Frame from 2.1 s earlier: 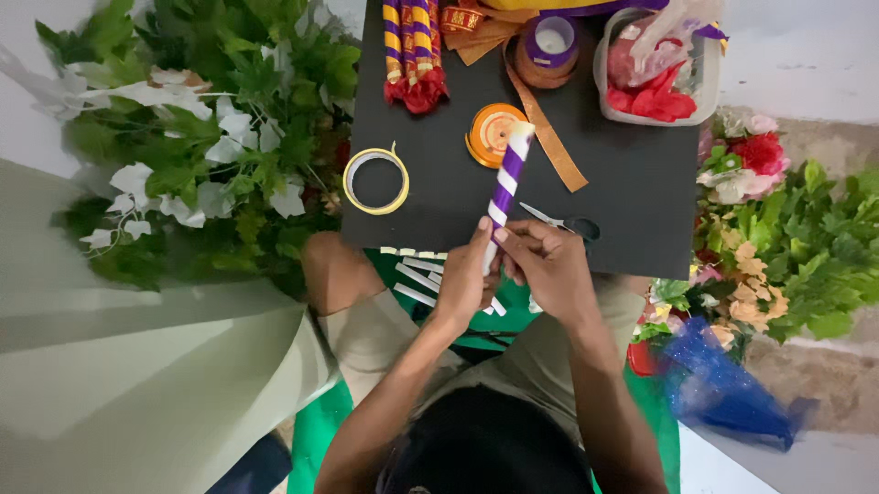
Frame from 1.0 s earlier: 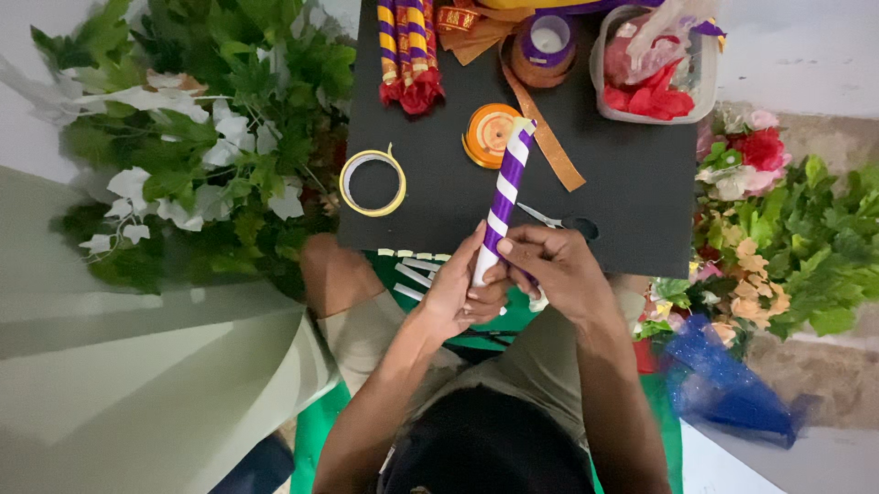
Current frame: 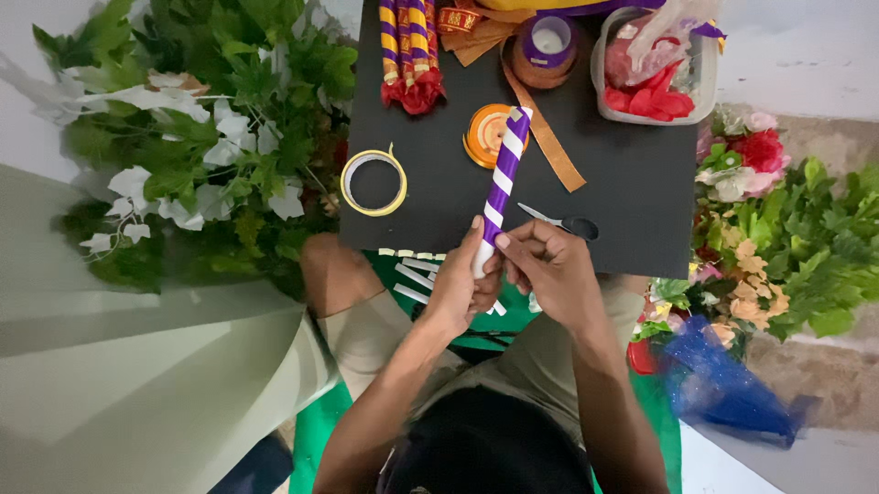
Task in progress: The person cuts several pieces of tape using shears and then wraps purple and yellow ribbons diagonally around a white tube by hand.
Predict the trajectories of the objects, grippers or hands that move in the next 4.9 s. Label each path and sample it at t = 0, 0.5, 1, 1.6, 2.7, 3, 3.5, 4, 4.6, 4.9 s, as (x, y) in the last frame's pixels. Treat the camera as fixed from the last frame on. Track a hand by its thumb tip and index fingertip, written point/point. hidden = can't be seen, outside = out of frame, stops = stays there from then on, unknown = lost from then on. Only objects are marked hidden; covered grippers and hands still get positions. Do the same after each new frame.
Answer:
white tube: (500, 192) (506, 196) (511, 194) (506, 190) (506, 191) (511, 202) (500, 209) (486, 208) (488, 216) (478, 227)
purple ribbon: (500, 196) (506, 199) (511, 197) (504, 195) (504, 197) (510, 206) (501, 200) (487, 215) (489, 222) (481, 233)
left hand: (476, 218)/(487, 272) (480, 219)/(483, 278) (485, 230)/(507, 278) (481, 232)/(496, 283) (476, 224)/(480, 280) (484, 220)/(509, 288) (510, 241)/(503, 246) (489, 231)/(492, 251) (501, 242)/(510, 252) (507, 256)/(504, 256)
right hand: (502, 241)/(497, 249) (502, 243)/(493, 246) (506, 234)/(499, 235) (503, 233)/(493, 235) (505, 246)/(496, 237) (510, 250)/(498, 242) (514, 257)/(501, 248) (512, 247)/(509, 251) (516, 255)/(516, 261) (520, 256)/(516, 263)

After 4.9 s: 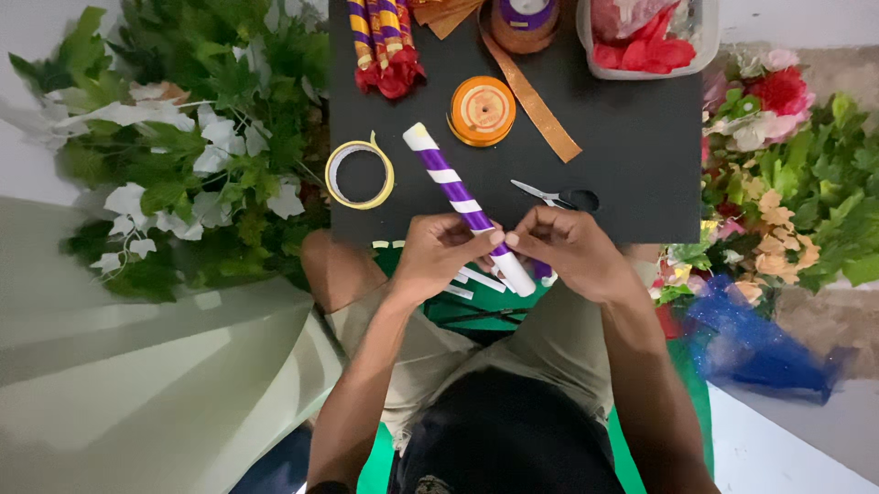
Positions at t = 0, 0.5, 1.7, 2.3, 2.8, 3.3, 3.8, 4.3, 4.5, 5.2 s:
white tube: (468, 210) (457, 219) (464, 228) (464, 233) (467, 228) (468, 232) (462, 241) stops
purple ribbon: (472, 217) (452, 213) (460, 227) (462, 231) (463, 227) (465, 231) (461, 240) stops
left hand: (500, 238)/(498, 238) (496, 237)/(493, 227) (489, 227)/(496, 227) (489, 239)/(496, 230) (484, 217)/(491, 224) (488, 229)/(490, 224) (486, 243)/(490, 233) (490, 234)/(485, 228) (485, 240)/(487, 230) (492, 234)/(491, 227)
right hand: (516, 236)/(514, 244) (537, 240)/(504, 252) (510, 230)/(518, 231) (514, 232)/(521, 235) (523, 233)/(521, 225) (522, 241)/(525, 231) (520, 245)/(522, 235) (519, 240)/(526, 231) (521, 237)/(521, 233) (527, 240)/(531, 243)

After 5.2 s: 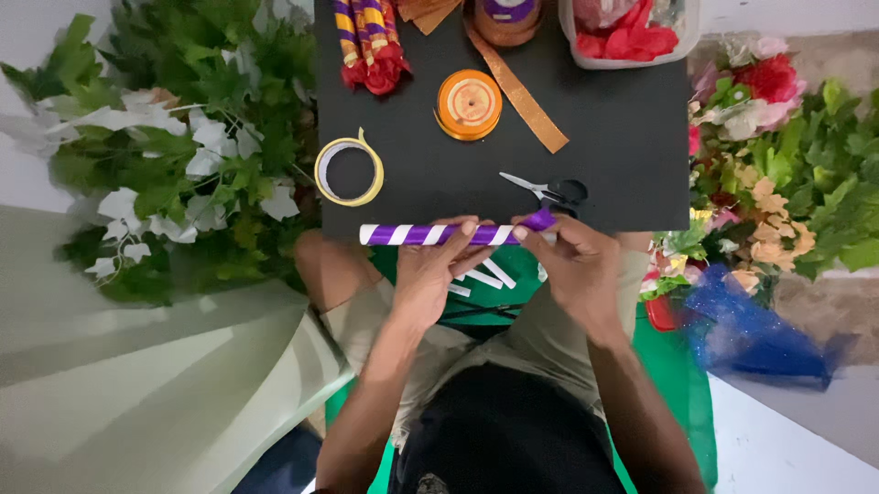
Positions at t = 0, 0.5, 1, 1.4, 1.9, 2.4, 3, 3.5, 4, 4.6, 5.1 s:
white tube: (455, 235) (450, 238) (450, 236) (449, 240) (441, 241) (443, 232) (437, 238) (433, 240) (446, 212) (425, 242) (396, 218)
purple ribbon: (452, 235) (450, 238) (450, 236) (449, 240) (446, 241) (447, 232) (445, 238) (440, 240) (446, 212) (458, 239) (415, 204)
left hand: (480, 226)/(479, 219) (482, 238)/(479, 223) (477, 228)/(482, 218) (481, 236)/(480, 227) (480, 241)/(478, 225) (485, 232)/(482, 221) (486, 241)/(482, 222) (484, 251)/(483, 231) (508, 268)/(502, 255) (482, 244)/(488, 230) (421, 211)/(421, 199)
right hand: (513, 231)/(518, 234) (508, 228)/(512, 231) (514, 236)/(519, 234) (509, 235)/(513, 231) (511, 237)/(518, 229) (510, 230)/(513, 221) (510, 229)/(514, 220) (513, 238)/(508, 218) (521, 226)/(517, 208) (482, 237)/(481, 220) (455, 252)/(461, 247)

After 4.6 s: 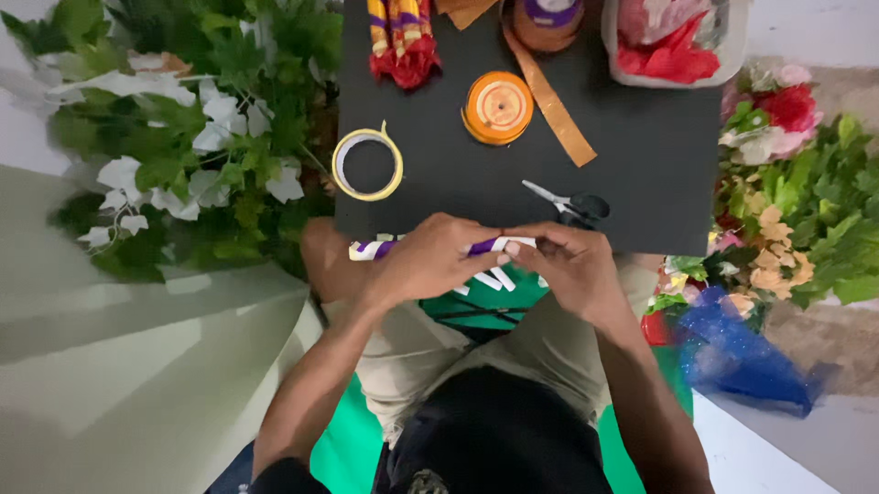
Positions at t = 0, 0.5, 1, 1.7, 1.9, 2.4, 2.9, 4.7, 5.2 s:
white tube: (444, 248) (415, 220) (416, 226) (410, 259) (416, 262) (418, 263) (421, 263) (462, 200) (435, 230)
purple ribbon: (478, 248) (436, 207) (436, 215) (440, 243) (453, 244) (457, 247) (462, 250) (462, 200) (435, 230)
small piece of tape: hidden (463, 247) (466, 246) (496, 228) (494, 234) (494, 238) (498, 232) hidden hidden
left hand: (504, 257)/(509, 242) (443, 216)/(442, 202) (439, 220)/(435, 205) (465, 242)/(466, 241) (478, 245)/(479, 247) (485, 252)/(480, 253) (488, 250)/(486, 248) unknown
right hand: (504, 249)/(504, 232) (470, 259)/(475, 253) (464, 245)/(468, 251) (501, 226)/(504, 222) (494, 234)/(497, 232) (493, 241)/(498, 236) (499, 245)/(506, 234) (547, 241)/(532, 234) (521, 268)/(506, 263)

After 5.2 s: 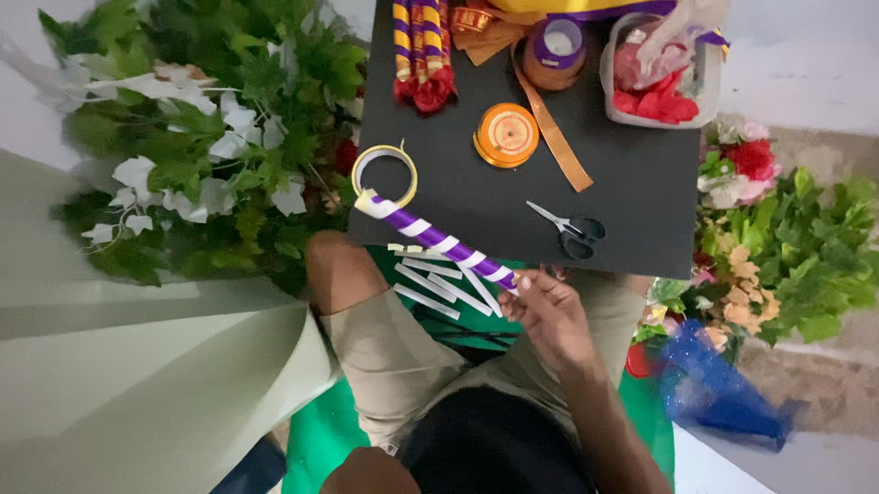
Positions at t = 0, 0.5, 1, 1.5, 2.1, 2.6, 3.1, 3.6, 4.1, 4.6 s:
white tube: (442, 244) (410, 259) (391, 271) (406, 329) (417, 321) (413, 273) (427, 274) (465, 291) (470, 288) (477, 265)
purple ribbon: (442, 244) (410, 259) (391, 271) (406, 329) (417, 321) (413, 273) (427, 274) (470, 285) (491, 239) (477, 260)
yellow ribbon: (563, 5) (563, 5) (563, 5) (615, 0) outside (573, 111) (577, 310) (499, 229) (513, 229) (523, 238)
right hand: (523, 282)/(508, 278) (504, 291)/(488, 291) (511, 67)/(518, 71) (514, 19)/(541, 6) outside (696, 73)/(689, 84) (578, 284)/(576, 290) (508, 236)/(509, 243) (518, 238)/(517, 245) (525, 240)/(527, 238)

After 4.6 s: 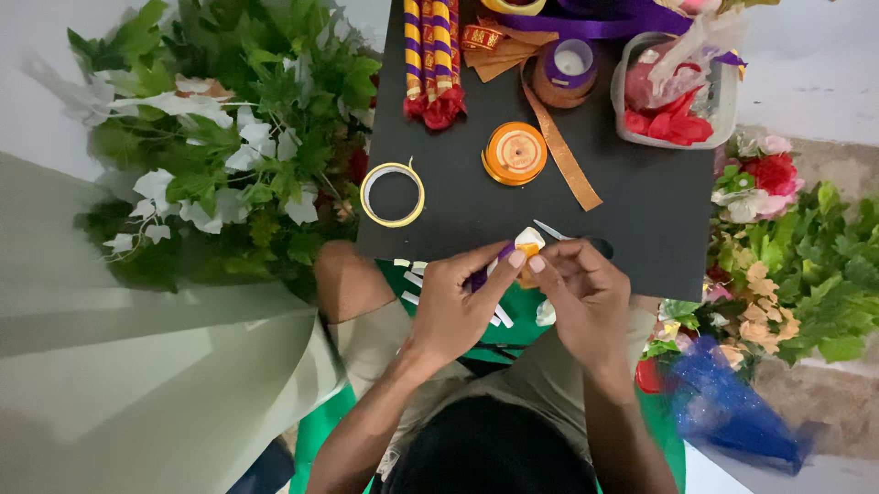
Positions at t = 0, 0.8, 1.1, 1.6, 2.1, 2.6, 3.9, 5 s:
white tube: (483, 281) (482, 305) (487, 305) (491, 307) (485, 295) (373, 361) (432, 338) (442, 334)
purple ribbon: (483, 277) (498, 294) (501, 295) (505, 297) (485, 295) (373, 361) (456, 329) (469, 323)
yellow ribbon: (529, 261) (552, 278) (554, 273) (557, 271) (532, 276) (425, 315) (504, 318) (511, 311)
small piece of tape: hidden hidden hidden hidden hidden (472, 281) (509, 298) (517, 293)
left hand: (517, 255)/(524, 246) (540, 267)/(548, 246) (540, 269)/(547, 248) (547, 274)/(549, 251) (519, 280)/(521, 264) (400, 356)/(412, 339) (493, 311)/(497, 291) (504, 308)/(500, 289)
right hand: (533, 258)/(536, 255) (555, 274)/(562, 248) (553, 274)/(561, 248) (556, 273)/(563, 248) (551, 276)/(553, 249) (473, 282)/(473, 281) (520, 300)/(516, 299) (523, 299)/(520, 273)

